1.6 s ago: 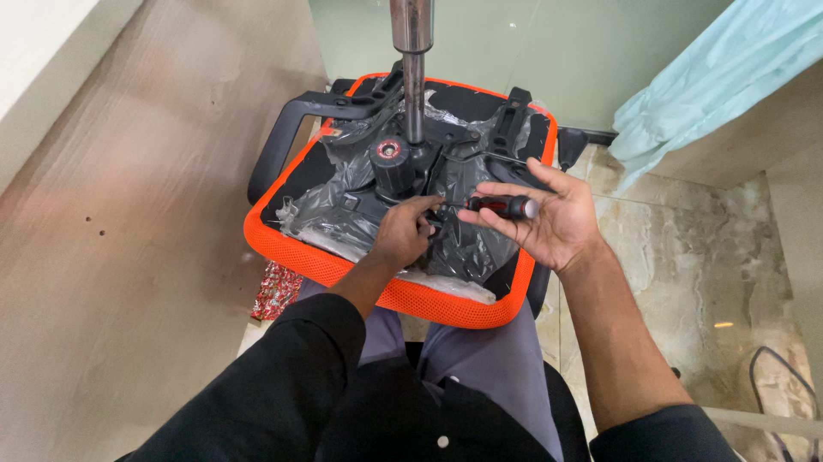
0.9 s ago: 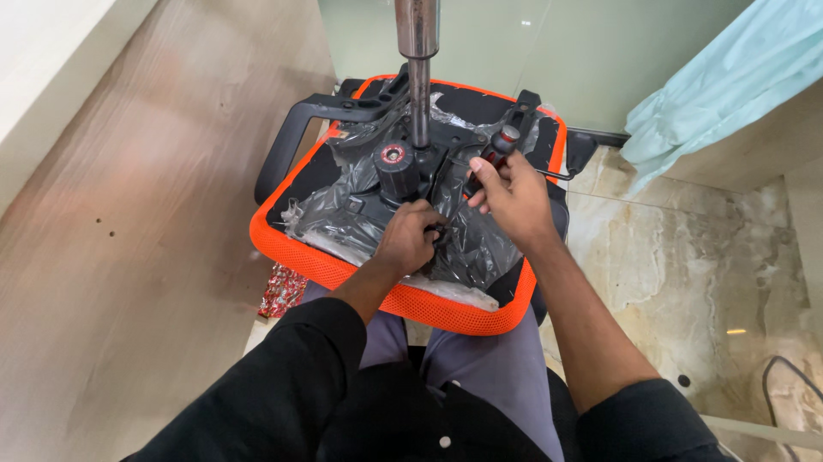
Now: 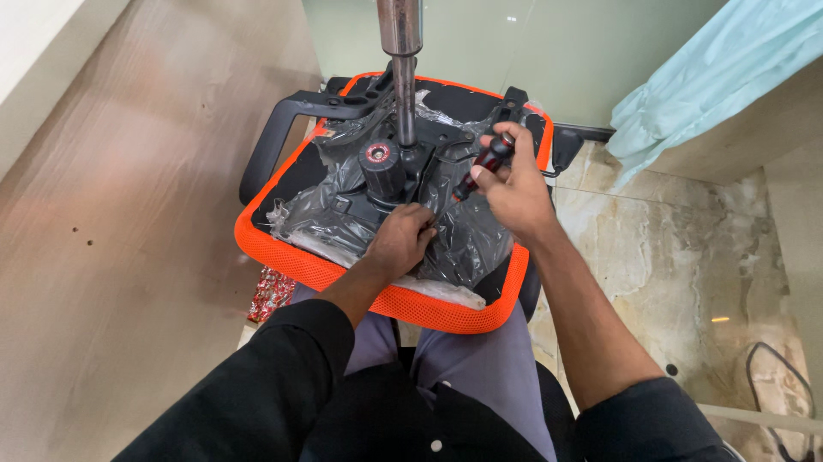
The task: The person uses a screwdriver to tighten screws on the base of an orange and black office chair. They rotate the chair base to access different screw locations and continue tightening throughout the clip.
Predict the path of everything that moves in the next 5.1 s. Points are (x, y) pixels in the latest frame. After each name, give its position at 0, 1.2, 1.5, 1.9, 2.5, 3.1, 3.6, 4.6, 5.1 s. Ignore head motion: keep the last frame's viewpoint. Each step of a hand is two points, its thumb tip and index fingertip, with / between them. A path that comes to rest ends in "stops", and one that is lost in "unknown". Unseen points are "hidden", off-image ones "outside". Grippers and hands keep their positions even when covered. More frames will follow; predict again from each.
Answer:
red and black screwdriver: (478, 172) (460, 178) (466, 176) (466, 176) (475, 177) (473, 178) (474, 180) stops
right hand: (466, 167)/(491, 123) (449, 163)/(470, 135) (462, 171)/(467, 137) (461, 166)/(484, 142) (462, 167)/(488, 140) (468, 156)/(500, 135) (465, 156)/(494, 142) (460, 173)/(493, 166) (468, 155)/(492, 142)

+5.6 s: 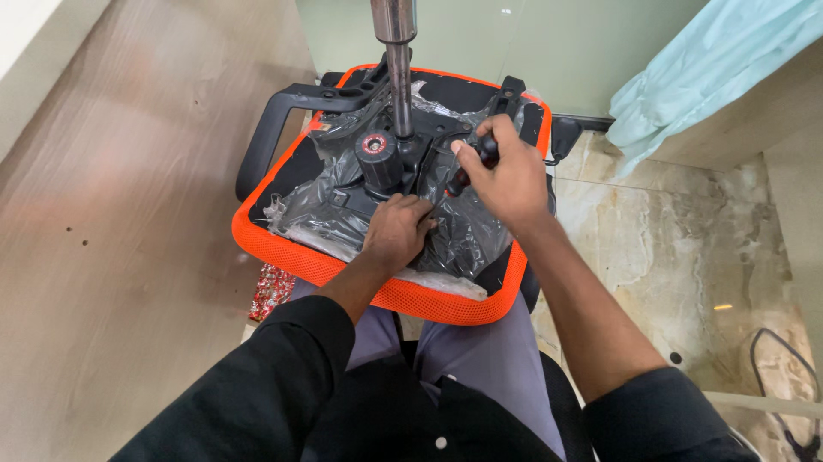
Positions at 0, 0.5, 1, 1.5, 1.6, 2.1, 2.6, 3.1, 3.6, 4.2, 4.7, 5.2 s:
red and black screwdriver: (467, 171) (469, 173) (454, 163) (461, 169) (459, 164) (449, 159) (471, 175) (474, 180) (476, 195) (480, 199) (474, 191) (470, 174)
right hand: (465, 153)/(487, 136) (464, 162)/(487, 140) (444, 153)/(473, 132) (454, 168)/(478, 137) (455, 172)/(459, 129) (432, 155)/(447, 125) (460, 165)/(498, 152) (463, 162)/(487, 155) (480, 181)/(502, 179) (475, 187)/(504, 168) (474, 182)/(493, 175) (471, 163)/(493, 152)

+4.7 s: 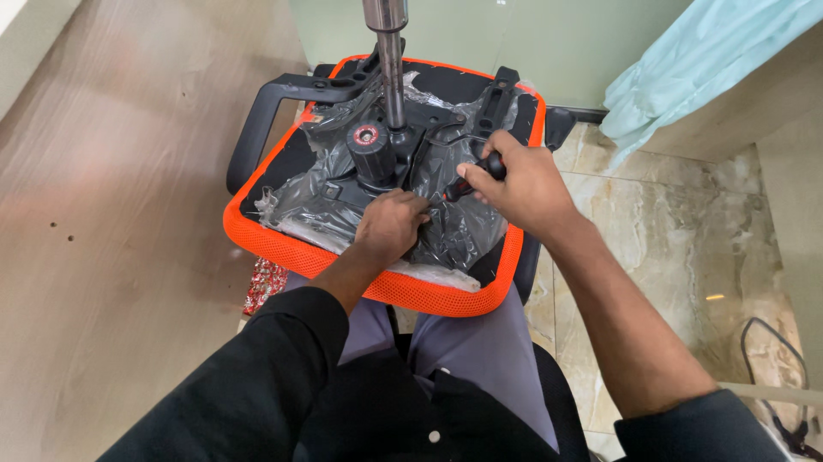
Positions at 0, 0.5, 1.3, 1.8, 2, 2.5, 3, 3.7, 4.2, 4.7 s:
red and black screwdriver: (468, 182) (465, 166) (454, 158) (455, 156) (459, 159) (460, 170) (461, 161) (467, 166) (459, 158) (463, 159)
right hand: (468, 174)/(488, 166) (466, 154)/(487, 144) (449, 148)/(450, 124) (454, 158)/(449, 129) (449, 137)/(483, 131) (453, 144)/(481, 140) (450, 156)/(477, 126) (455, 170)/(478, 124) (445, 157)/(457, 120) (454, 164)/(457, 118)

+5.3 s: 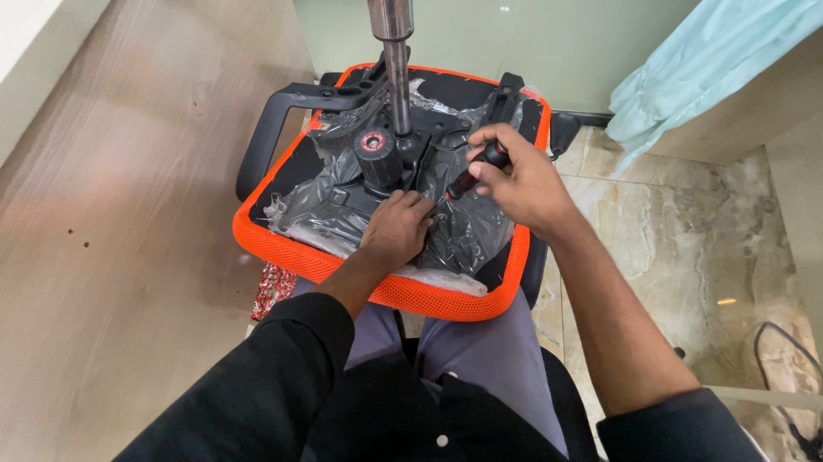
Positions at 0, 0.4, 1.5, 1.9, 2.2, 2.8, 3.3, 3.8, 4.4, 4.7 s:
red and black screwdriver: (472, 172) (469, 169) (466, 162) (428, 148) (395, 218) (419, 226) (409, 220) (400, 232) (423, 226) (380, 181)
orange and black office chair: (395, 182) (395, 182) (393, 183) (396, 184) (393, 185) (394, 184) (406, 186) (412, 184) (420, 191) (424, 193)
left hand: (427, 223)/(429, 207) (428, 223)/(430, 208) (413, 220)/(416, 196) (362, 214)/(328, 199) (304, 213)/(267, 199) (289, 244)/(281, 251) (323, 268)/(299, 292) (361, 211)/(351, 159) (396, 238)/(405, 212) (399, 233)/(400, 212)
right hand: (471, 167)/(471, 141) (465, 172)/(463, 134) (449, 146)/(469, 138) (409, 170)/(422, 162) (392, 229)/(383, 206) (427, 235)/(407, 216) (415, 229)/(400, 210) (410, 237)/(396, 223) (430, 234)/(416, 215) (366, 193)/(380, 179)

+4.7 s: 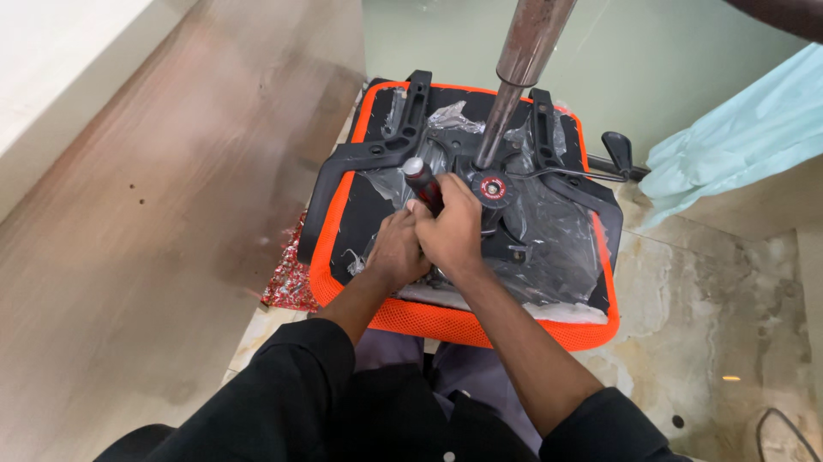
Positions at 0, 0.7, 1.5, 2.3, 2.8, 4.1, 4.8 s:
red and black screwdriver: (428, 193) (452, 174) (460, 179) (452, 182) (458, 183) (459, 198) (468, 197)
left hand: (432, 247)/(436, 226) (437, 247)/(439, 227) (429, 242)/(430, 235) stops
right hand: (413, 202)/(429, 190) (428, 174)/(440, 160) (439, 188)/(467, 169) (439, 191)/(459, 136) (445, 188)/(468, 134) (438, 199)/(466, 152) (451, 201)/(480, 171)

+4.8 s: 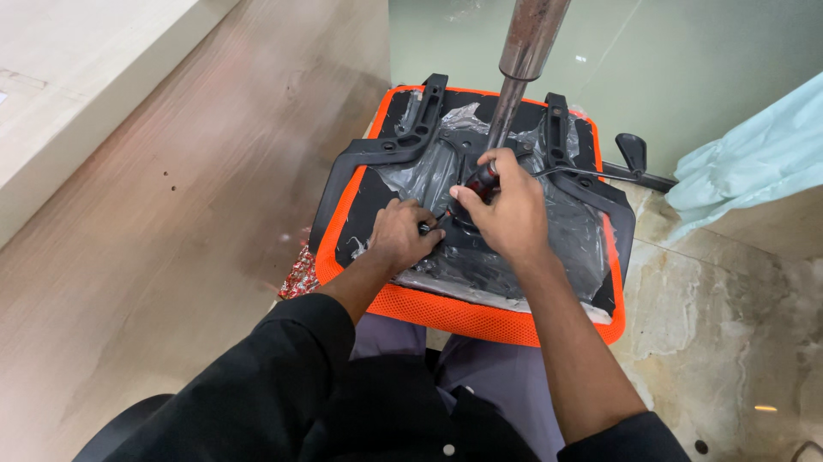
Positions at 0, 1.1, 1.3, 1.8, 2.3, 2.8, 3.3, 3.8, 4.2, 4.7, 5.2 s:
right hand: (454, 192)/(483, 164) (457, 186)/(477, 159) (450, 183)/(469, 147) (452, 198)/(452, 155) (453, 197)/(471, 163) (464, 200)/(467, 171) (450, 190)/(475, 165) (444, 185)/(473, 166) (448, 187)/(474, 171) (450, 185)/(475, 162) (454, 187)/(480, 168)

